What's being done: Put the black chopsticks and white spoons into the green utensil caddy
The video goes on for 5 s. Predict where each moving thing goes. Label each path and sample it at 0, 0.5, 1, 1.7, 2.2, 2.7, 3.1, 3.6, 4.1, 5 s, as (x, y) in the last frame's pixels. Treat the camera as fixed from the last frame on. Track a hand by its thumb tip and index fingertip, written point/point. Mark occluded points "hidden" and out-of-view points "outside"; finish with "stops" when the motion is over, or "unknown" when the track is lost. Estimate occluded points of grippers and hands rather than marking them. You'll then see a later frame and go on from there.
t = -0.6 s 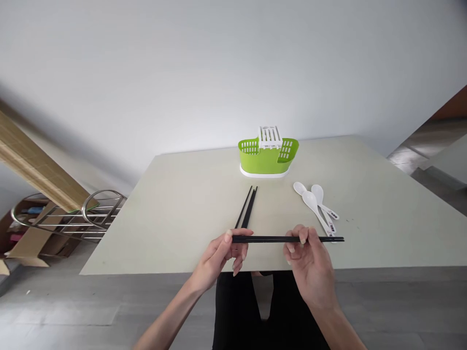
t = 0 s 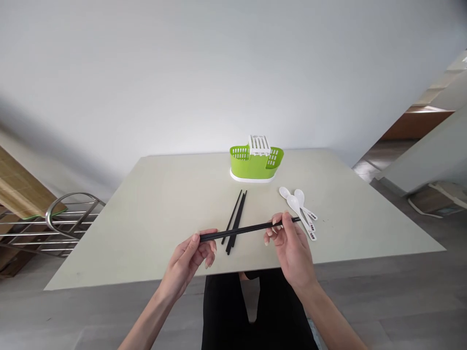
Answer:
pair of black chopsticks: (250, 228) (240, 231) (245, 208) (242, 138) (241, 147) stops
left hand: (199, 235)/(216, 232) (190, 244)/(204, 263) (195, 228)/(204, 228) (186, 199)/(179, 193) (186, 200)/(180, 194) stops
right hand: (286, 214)/(273, 223) (277, 215)/(268, 218) (285, 190)/(276, 194) (249, 116)/(249, 124) (242, 128)/(244, 133) (240, 143)/(252, 128) (242, 145)/(248, 139) (244, 146)/(249, 141) (245, 201)/(244, 204) (251, 212)/(246, 221)

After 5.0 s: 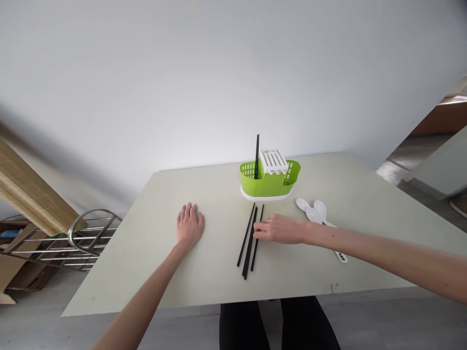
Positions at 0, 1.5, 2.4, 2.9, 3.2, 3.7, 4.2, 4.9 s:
pair of black chopsticks: (254, 242) (262, 260) (266, 238) (256, 239) (254, 242) (257, 241) (250, 232) (253, 232)
left hand: (199, 214)/(196, 206) (228, 255)/(233, 253) (247, 255)/(238, 274) (239, 258)/(236, 276) (241, 259)/(240, 279) (242, 258)/(242, 277) (234, 251)/(235, 271) (235, 252)/(245, 260)
right hand: (269, 227)/(263, 237) (266, 254)/(264, 257) (263, 242)/(263, 243) (266, 238)/(258, 224) (263, 243)/(249, 211) (263, 233)/(250, 207) (267, 220)/(262, 215) (268, 216)/(269, 221)

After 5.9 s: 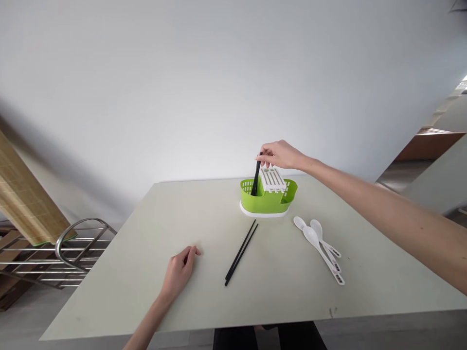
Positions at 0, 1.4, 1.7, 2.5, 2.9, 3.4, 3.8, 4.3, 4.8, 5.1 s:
pair of black chopsticks: (242, 253) (242, 253) (242, 253) (252, 232) (258, 212) (262, 218) (262, 223) (269, 232) (268, 232) (236, 184)
left hand: (196, 247)/(199, 258) (205, 250)/(202, 260) (235, 255)/(231, 252) (241, 236)/(242, 242) (265, 219)/(258, 219) (268, 226)/(261, 227) (273, 229)/(264, 232) (279, 234)/(273, 238) (270, 225)/(264, 230) (240, 181)/(233, 184)
right hand: (256, 160)/(262, 162) (286, 245)/(279, 246) (296, 254)/(290, 258) (299, 253)/(292, 254) (298, 253)/(292, 254) (298, 253)/(292, 254) (295, 255)/(287, 250) (297, 256)/(282, 258) (297, 257)/(283, 258) (296, 258)/(284, 249)

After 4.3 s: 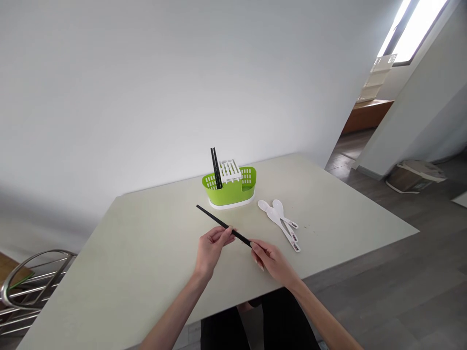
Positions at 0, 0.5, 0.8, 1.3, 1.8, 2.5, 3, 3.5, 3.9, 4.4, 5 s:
pair of black chopsticks: (228, 227) (227, 228) (184, 188) (200, 166) (209, 170) stops
white plastic spoon: (282, 227) (282, 227) (282, 227) (282, 227) (282, 227) (282, 227) (282, 229) (280, 226) (270, 237) (217, 170) (201, 180)
left hand: (233, 228)/(232, 233) (222, 222)/(222, 227) (183, 186)/(181, 189) (201, 163)/(198, 166) (213, 169)/(210, 172) (185, 208)/(182, 204) (172, 262)/(170, 245) (172, 264)/(170, 247) stops
right hand: (253, 244)/(244, 248) (253, 245)/(245, 248) (252, 246)/(246, 239) (249, 249)/(243, 246) (247, 248)/(242, 247) (248, 248)/(243, 248) (277, 220)/(280, 215) (274, 222)/(280, 219) (262, 225)/(267, 230) (216, 164)/(222, 168) (203, 183)/(200, 180)

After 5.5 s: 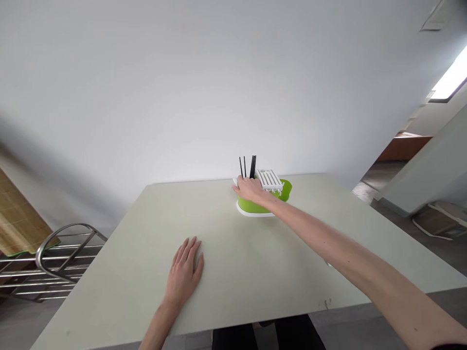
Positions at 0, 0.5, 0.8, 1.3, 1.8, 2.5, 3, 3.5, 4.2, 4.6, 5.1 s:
white plastic spoon: (308, 226) (308, 226) (308, 226) (296, 222) (290, 223) (260, 179) (236, 181) (239, 178) (243, 178) stops
white plastic spoon: (326, 250) (326, 250) (326, 250) (326, 250) (326, 250) (326, 250) (326, 250) (326, 250) (326, 250) (321, 234) (279, 208)
right hand: (233, 186)/(240, 184) (288, 182)/(282, 176) (305, 213)/(302, 208) (296, 224)/(293, 216) (293, 226)/(289, 220) (261, 167)/(260, 168) (242, 187)/(237, 183) (237, 187)/(239, 183) (315, 207)/(307, 203) (315, 225)/(315, 221) (271, 198)/(268, 196)

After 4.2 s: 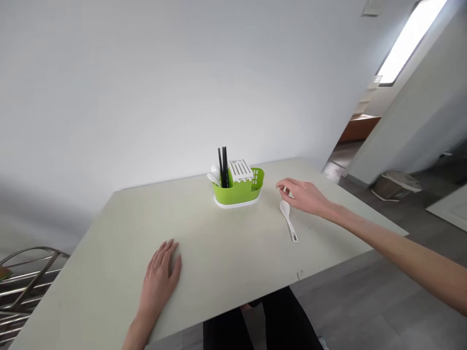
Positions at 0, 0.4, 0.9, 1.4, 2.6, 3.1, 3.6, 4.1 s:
white plastic spoon: (288, 220) (288, 219) (242, 201) (217, 174) (214, 173) (221, 175) stops
green utensil caddy: (238, 189) (238, 189) (238, 189) (238, 189) (238, 189) (238, 189) (238, 190) (249, 186)
right hand: (283, 194)/(277, 191) (287, 210)/(288, 207) (240, 190)/(238, 190) (223, 177)/(215, 173) (205, 183)/(210, 165) (212, 190)/(209, 169) (253, 199)/(252, 189) (263, 195)/(263, 187)

